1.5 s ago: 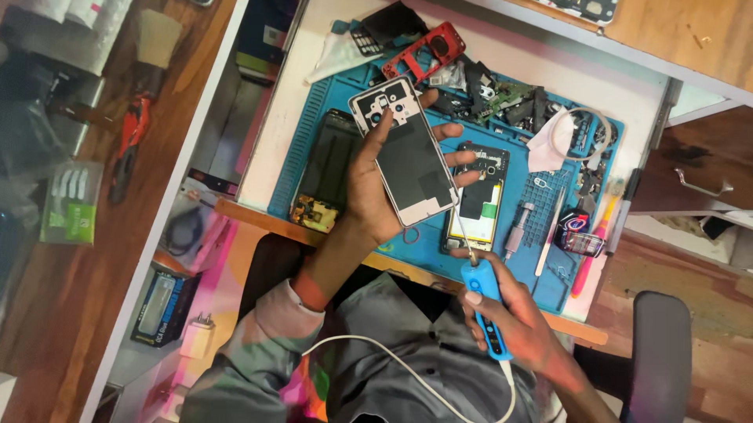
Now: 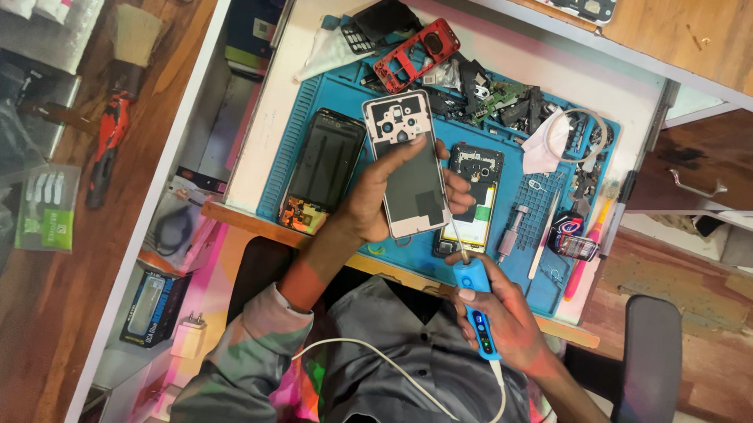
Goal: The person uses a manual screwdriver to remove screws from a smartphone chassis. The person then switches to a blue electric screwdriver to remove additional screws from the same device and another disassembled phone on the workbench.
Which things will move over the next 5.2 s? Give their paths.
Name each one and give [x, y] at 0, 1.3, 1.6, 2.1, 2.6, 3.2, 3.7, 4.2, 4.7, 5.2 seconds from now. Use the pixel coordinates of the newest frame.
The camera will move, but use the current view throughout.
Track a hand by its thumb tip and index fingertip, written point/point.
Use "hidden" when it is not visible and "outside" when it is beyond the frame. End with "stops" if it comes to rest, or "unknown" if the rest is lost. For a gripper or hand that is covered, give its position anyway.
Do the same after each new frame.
pale pink phone back cover: [406, 165] [418, 171] [421, 174] [421, 175] [425, 176] [429, 181] [431, 184] stops
left hand: [415, 139]/[443, 156] [437, 176]/[458, 160] [442, 187]/[463, 166] [442, 189]/[475, 163] [445, 188]/[473, 165] [445, 195]/[476, 175] [450, 198]/[477, 177] [455, 212]/[486, 188] [458, 201]/[488, 178] [463, 194]/[477, 188]
right hand: [464, 294]/[448, 263] [464, 288]/[454, 257] [463, 287]/[454, 257] [465, 285]/[455, 254] [462, 284]/[454, 256] [464, 282]/[458, 257] [465, 283]/[459, 256] [468, 277]/[464, 251] stops

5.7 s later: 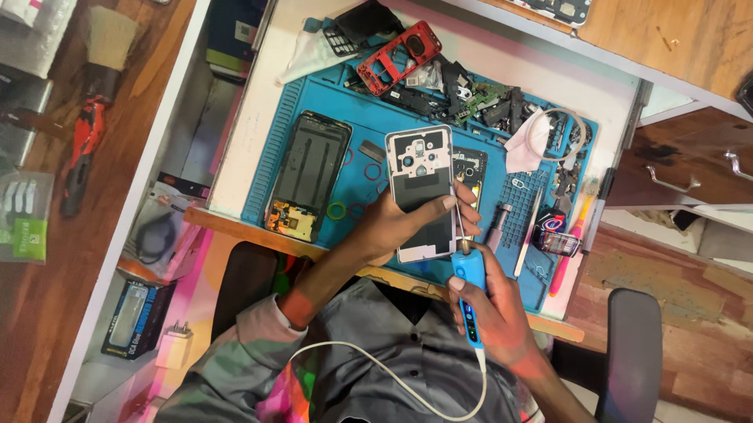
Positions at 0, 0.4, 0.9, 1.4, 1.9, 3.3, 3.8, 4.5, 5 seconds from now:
pale pink phone back cover: [421, 193] [428, 197] [423, 195] [423, 196] [432, 202] [432, 202] [433, 204] [421, 185] [476, 204]
blue corded electric screwdriver: [471, 298] [473, 297] [473, 297] [473, 299] [475, 297] [477, 296] [478, 294] [498, 304] [502, 314]
left hand: [452, 203]/[468, 197] [458, 208]/[471, 202] [454, 205]/[467, 194] [453, 206]/[468, 199] [460, 214]/[478, 207] [458, 208]/[480, 187] [456, 213]/[482, 186] [435, 193]/[396, 116] [506, 222]/[524, 230]
right hand: [455, 281]/[452, 247] [457, 278]/[457, 239] [455, 278]/[452, 248] [456, 280]/[454, 248] [459, 277]/[457, 252] [461, 277]/[459, 245] [463, 274]/[460, 245] [495, 285]/[479, 237] [500, 295]/[484, 253]

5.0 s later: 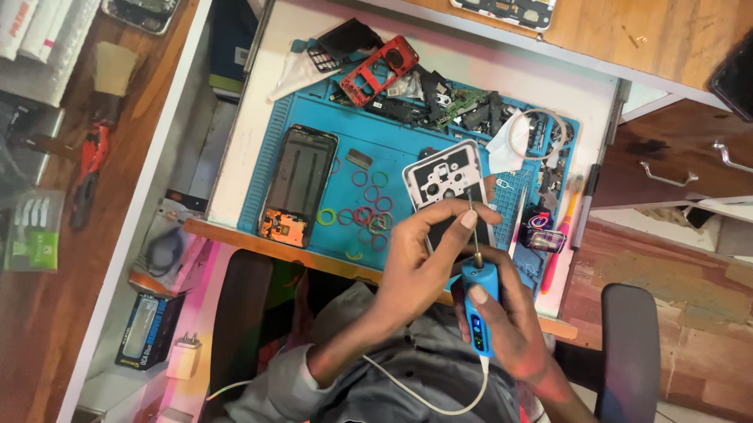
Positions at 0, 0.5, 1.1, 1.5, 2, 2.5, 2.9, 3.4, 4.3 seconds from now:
pale pink phone back cover: [451, 202] [476, 217] [407, 105] [646, 153] [679, 193] [663, 208] [692, 220] [707, 225] [719, 214]
blue corded electric screwdriver: [480, 307] [494, 330] [514, 343] [586, 356] [609, 334] [597, 337] [594, 338] [587, 345] [580, 343]
left hand: [468, 215]/[490, 223] [504, 236]/[515, 242] [537, 166]/[548, 170] [634, 193]/[636, 179] [665, 233]/[657, 225] [649, 243]/[634, 237] [612, 259]/[601, 251] [587, 259]/[580, 249] [646, 244]/[649, 234]
right hand: [475, 288]/[463, 249] [503, 277]/[480, 274] [519, 292]/[502, 302] [626, 289]/[596, 307] [634, 329]/[615, 230] [602, 363]/[630, 221] [589, 363]/[624, 224] [592, 374]/[618, 219] [589, 376]/[604, 225]

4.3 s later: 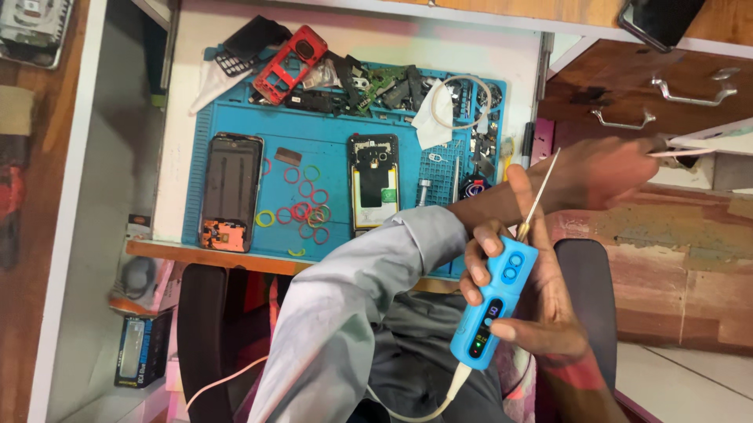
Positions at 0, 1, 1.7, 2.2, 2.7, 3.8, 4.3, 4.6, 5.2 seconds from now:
pale pink phone back cover: [671, 152] [354, 153] [312, 177] [317, 178] [317, 178] [328, 183] [330, 185] [332, 186] [335, 189]
blue corded electric screwdriver: [495, 301] [489, 247] [398, 252] [398, 252] [400, 252] [405, 248] stops
left hand: [603, 194]/[606, 183] [369, 140]/[379, 93] [320, 161]/[342, 121] [324, 161]/[345, 125] [325, 161]/[346, 128] [335, 168]/[356, 134] [335, 169]/[358, 137] [338, 171]/[360, 140] [342, 173]/[361, 137]
right hand: [498, 331]/[517, 179] [514, 192]/[479, 168] [379, 239]/[382, 187] [378, 237]/[381, 190] [381, 239]/[383, 192] [388, 238]/[393, 188] stops

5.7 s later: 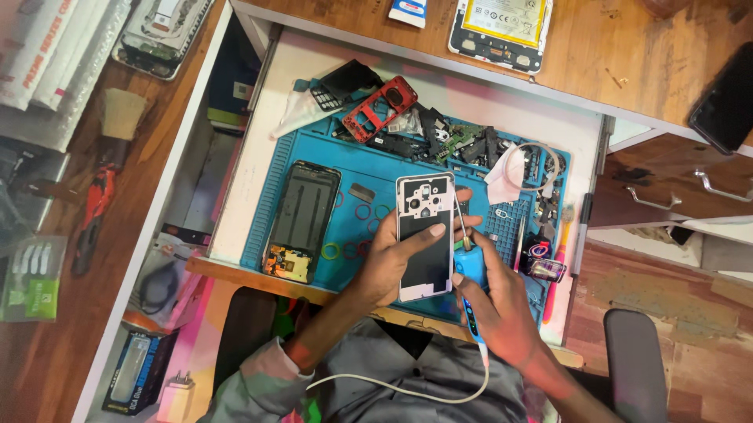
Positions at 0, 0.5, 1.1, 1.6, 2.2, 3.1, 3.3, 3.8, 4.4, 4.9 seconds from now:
pale pink phone back cover: [425, 236] [425, 239] [423, 239] [425, 290] [365, 199] [337, 191] [336, 189] [340, 190] stops
blue corded electric screwdriver: [472, 294] [472, 294] [483, 291] [514, 283] [480, 294] [433, 340] [434, 339] [438, 333] [450, 318] [456, 312]
left hand: [441, 226]/[452, 187] [442, 228]/[455, 190] [438, 229]/[454, 194] [418, 219]/[466, 200] [369, 178]/[407, 169] [331, 171]/[368, 193] [330, 170]/[366, 191] stops
right hand: [457, 278]/[462, 234] [457, 279]/[463, 235] [465, 276]/[468, 231] [489, 270]/[501, 229] [456, 280]/[454, 240] [408, 333]/[389, 300] [409, 332]/[392, 297] [413, 323]/[395, 290] [429, 307]/[413, 271] [435, 300]/[422, 262]

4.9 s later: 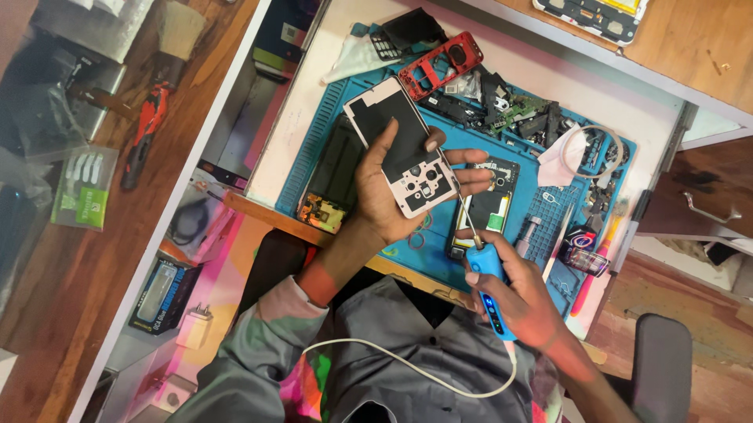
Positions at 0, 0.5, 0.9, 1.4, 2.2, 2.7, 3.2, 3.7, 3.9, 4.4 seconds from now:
pale pink phone back cover: [400, 148] [403, 144] [403, 143] [406, 145] [414, 147] [414, 146] [419, 149] [423, 151] [425, 153] [430, 156]
left hand: [388, 117]/[428, 150] [390, 113]/[440, 150] [389, 112]/[438, 150] [398, 115]/[443, 154] [412, 123]/[461, 156] [415, 126]/[460, 156] [422, 129]/[464, 159] [427, 133]/[469, 163] [432, 137]/[470, 166] [439, 144]/[477, 168]
right hand: [471, 276]/[462, 236] [472, 277]/[466, 234] [472, 275]/[471, 233] [474, 275]/[469, 231] [471, 270]/[473, 227] [470, 271]/[469, 225] [471, 269]/[475, 228] stops

